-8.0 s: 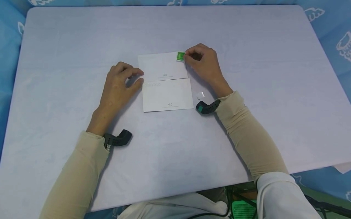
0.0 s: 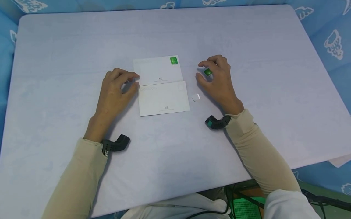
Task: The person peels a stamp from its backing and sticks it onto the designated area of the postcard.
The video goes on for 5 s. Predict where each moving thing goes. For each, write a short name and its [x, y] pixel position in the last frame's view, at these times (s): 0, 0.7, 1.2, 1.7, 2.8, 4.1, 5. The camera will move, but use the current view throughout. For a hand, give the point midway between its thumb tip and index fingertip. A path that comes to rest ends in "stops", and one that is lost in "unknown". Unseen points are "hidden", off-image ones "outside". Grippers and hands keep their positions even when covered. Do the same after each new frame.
green postage stamp: [208, 72] [208, 72] [208, 72] [209, 70] [206, 71] [199, 75] [194, 77]
left hand: [142, 82] [142, 82] [141, 82] [142, 81] [147, 83] [159, 91] [163, 92]
right hand: [200, 72] [213, 71] [214, 72] [215, 70] [213, 72] [206, 75] [200, 78]

